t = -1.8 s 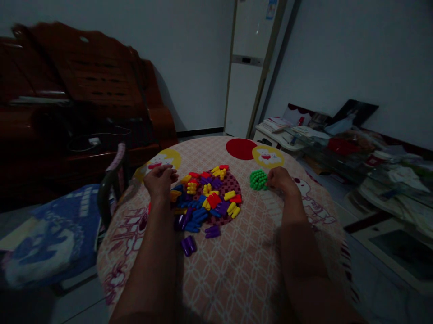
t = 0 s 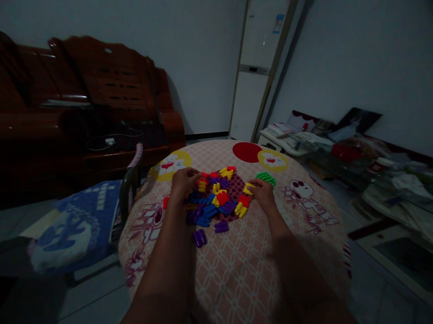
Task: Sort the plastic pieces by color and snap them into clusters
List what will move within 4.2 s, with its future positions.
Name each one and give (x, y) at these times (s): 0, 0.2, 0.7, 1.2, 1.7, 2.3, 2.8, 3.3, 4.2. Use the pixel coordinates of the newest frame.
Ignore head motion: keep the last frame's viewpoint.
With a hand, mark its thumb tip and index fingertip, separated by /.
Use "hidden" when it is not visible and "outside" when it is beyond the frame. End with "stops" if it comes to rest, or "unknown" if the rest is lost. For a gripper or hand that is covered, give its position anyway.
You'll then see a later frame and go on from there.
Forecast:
yellow plastic piece: (248, 189) (273, 182) (296, 181) (294, 183) (297, 182) (297, 182) (297, 182) (297, 182) hidden
yellow plastic piece: hidden (204, 186) (202, 183) (210, 175) (243, 180) (240, 193) stops
yellow plastic piece: hidden hidden hidden hidden hidden hidden hidden (238, 184) (291, 181)
left hand: (201, 176)/(199, 175) (205, 183)/(203, 182) (202, 181)/(201, 179) (210, 174)/(207, 171) (242, 180)/(240, 176) (197, 178)/(195, 172) (213, 182)/(212, 180) (233, 184)/(237, 182) (234, 179)/(236, 177)
right hand: (248, 186)/(248, 183) (274, 182)/(274, 178) (297, 185)/(296, 181) (298, 183)/(298, 180) (247, 179)/(243, 179) (247, 193)/(247, 195) (246, 193)/(246, 196) (240, 187)/(238, 186) (294, 185)/(294, 185)

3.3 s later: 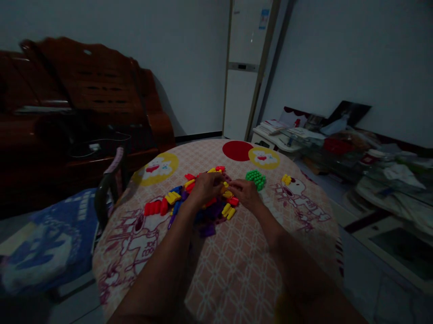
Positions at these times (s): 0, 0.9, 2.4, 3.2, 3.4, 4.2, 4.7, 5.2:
yellow plastic piece: (225, 184) (283, 179) hidden hidden hidden hidden hidden hidden
yellow plastic piece: hidden hidden (222, 176) (247, 179) (277, 171) (282, 181) hidden hidden
left hand: (219, 185)/(224, 183) (220, 180)/(223, 177) (223, 181)/(227, 178) (232, 187)/(237, 181) (222, 178)/(224, 174) (212, 176)/(215, 172) (213, 181)/(213, 172) (216, 180)/(214, 174)
right hand: (227, 188)/(226, 187) (286, 182)/(286, 182) (260, 176)/(259, 181) (252, 178)/(254, 179) (279, 173)/(280, 174) (284, 181)/(285, 183) (262, 176)/(263, 182) (266, 176)/(267, 183)

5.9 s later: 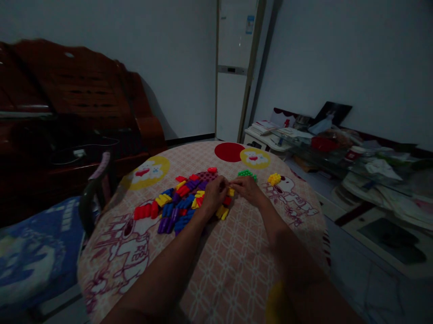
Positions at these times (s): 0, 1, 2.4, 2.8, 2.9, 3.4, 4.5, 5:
yellow plastic piece: (229, 186) (270, 179) hidden hidden hidden hidden hidden hidden
yellow plastic piece: hidden hidden (214, 193) (220, 190) (225, 192) (242, 189) (281, 184) hidden
left hand: (226, 189)/(228, 187) (222, 184)/(226, 180) (208, 194)/(211, 194) (216, 188)/(218, 187) (223, 188)/(226, 188) (229, 188)/(232, 189) (208, 177)/(210, 177) (195, 205)/(198, 199)
right hand: (231, 186)/(231, 192) (272, 180)/(272, 180) (251, 175)/(252, 179) (232, 187)/(230, 191) (229, 189)/(229, 194) (245, 187)/(246, 186) (285, 185)/(283, 180) (287, 177)/(288, 170)

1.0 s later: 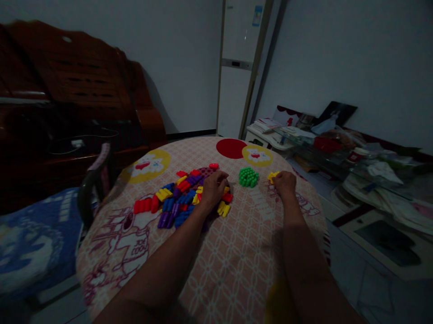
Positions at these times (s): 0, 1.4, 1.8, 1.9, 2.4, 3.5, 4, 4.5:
yellow plastic piece: hidden (215, 189) (221, 187) (226, 188) (244, 187) (282, 183) hidden hidden
yellow plastic piece: hidden hidden hidden hidden hidden hidden (197, 198) (213, 181)
left hand: (224, 181)/(227, 177) (209, 190)/(212, 191) (217, 184)/(220, 183) (225, 185)/(227, 185) (231, 185)/(233, 186) (210, 173)/(212, 173) (195, 201)/(199, 194) (212, 185)/(212, 181)
right hand: (274, 178)/(274, 178) (254, 173)/(254, 177) (233, 184)/(231, 188) (231, 186)/(230, 191) (247, 185)/(247, 183) (286, 184)/(285, 179) (289, 176)/(290, 169) (256, 171)/(255, 170)

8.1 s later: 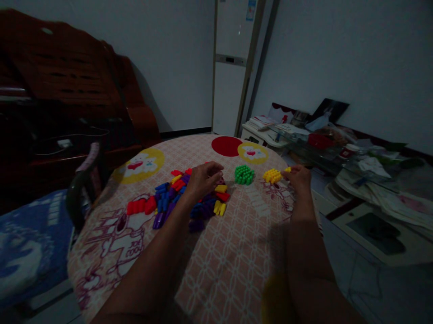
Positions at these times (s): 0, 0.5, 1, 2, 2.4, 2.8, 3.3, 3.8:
yellow plastic piece: (288, 170) (278, 182) hidden hidden hidden hidden hidden hidden
yellow plastic piece: (220, 208) (220, 208) (220, 208) (226, 180) (224, 172) (254, 164) (280, 181) (280, 181)
left hand: (221, 174)/(223, 170) (221, 175)/(222, 172) (207, 169)/(208, 167) (224, 180)/(221, 181) (223, 169)/(218, 174) (225, 171)/(223, 173) (219, 170)/(219, 170) (218, 168)/(216, 169)
right hand: (280, 172)/(287, 169) (272, 182)/(276, 185) (276, 176)/(278, 180) (224, 191)/(220, 177) (220, 182)/(219, 162) (251, 171)/(252, 160) (278, 184)/(279, 182) (279, 187)/(280, 181)

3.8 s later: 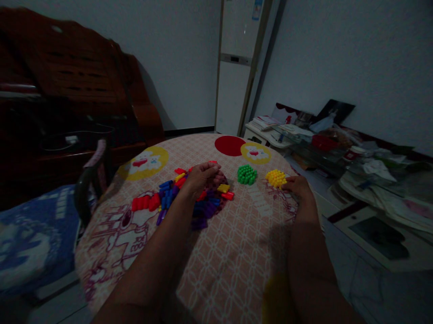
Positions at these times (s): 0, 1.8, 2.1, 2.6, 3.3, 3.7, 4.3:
yellow plastic piece: (223, 188) (291, 179) hidden hidden hidden hidden hidden
yellow plastic piece: (180, 176) (180, 176) (180, 176) (180, 176) (183, 176) (211, 172) (240, 175)
left hand: (221, 168)/(220, 168) (210, 165)/(207, 166) (210, 166)/(207, 167) (160, 162)/(160, 161) (181, 176)/(182, 176) (210, 169)/(211, 170) (228, 178)/(227, 176)
right hand: (281, 187)/(282, 182) (294, 177)/(295, 177) (289, 177)/(289, 180) (294, 171)/(293, 172) (262, 165)/(261, 169) (231, 174)/(230, 178) (244, 175)/(243, 176)

